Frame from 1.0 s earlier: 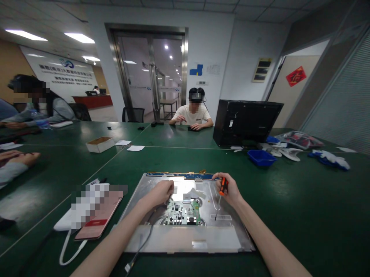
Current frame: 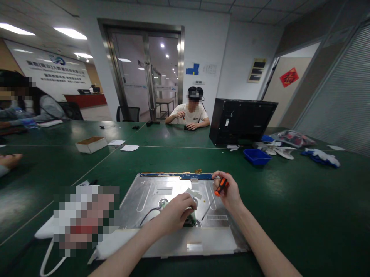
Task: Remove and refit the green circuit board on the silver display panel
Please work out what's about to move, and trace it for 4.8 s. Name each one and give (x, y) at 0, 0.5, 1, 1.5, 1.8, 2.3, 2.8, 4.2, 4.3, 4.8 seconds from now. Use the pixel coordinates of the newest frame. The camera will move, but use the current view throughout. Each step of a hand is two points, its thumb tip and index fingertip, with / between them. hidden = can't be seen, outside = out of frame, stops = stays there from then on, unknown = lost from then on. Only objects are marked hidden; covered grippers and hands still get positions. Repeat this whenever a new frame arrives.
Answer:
orange and black screwdriver: (218, 192) (218, 192) (216, 194) (216, 195) (216, 195) (217, 195) (217, 195) (211, 196) (210, 197) (206, 200)
left hand: (190, 210)/(196, 211) (191, 214)/(198, 216) (193, 228)/(199, 226) (193, 227)/(197, 224) (192, 229)/(198, 225) (193, 227)/(196, 225) (190, 228)/(195, 224) (194, 225)/(195, 225) (193, 226)/(195, 226) (192, 228)/(194, 226)
right hand: (221, 172)/(215, 178) (223, 172)/(217, 177) (221, 174)/(215, 180) (222, 175)/(216, 181) (222, 175)/(216, 181) (222, 175)/(216, 181) (223, 175)/(217, 180) (211, 190)/(214, 173) (210, 193)/(212, 175) (207, 199)/(211, 181)

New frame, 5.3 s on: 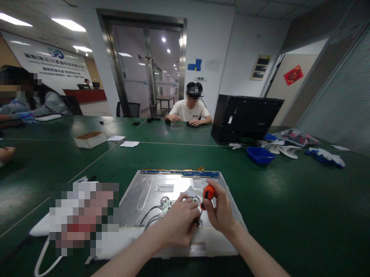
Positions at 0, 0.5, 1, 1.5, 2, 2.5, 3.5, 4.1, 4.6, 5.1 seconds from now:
right hand: (205, 200)/(207, 182) (200, 201)/(205, 184) (204, 203)/(202, 187) stops

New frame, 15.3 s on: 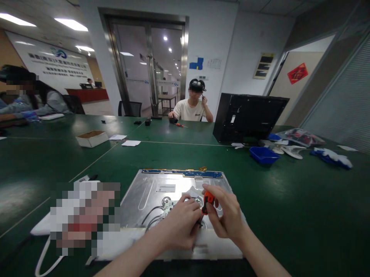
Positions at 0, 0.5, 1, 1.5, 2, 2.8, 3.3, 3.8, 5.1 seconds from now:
right hand: (209, 206)/(203, 189) (208, 207)/(203, 189) (208, 206)/(203, 190) (203, 205)/(203, 193) (202, 205)/(203, 193) (206, 207)/(202, 190) (201, 204)/(202, 193) (198, 200)/(205, 199) (206, 205)/(203, 199)

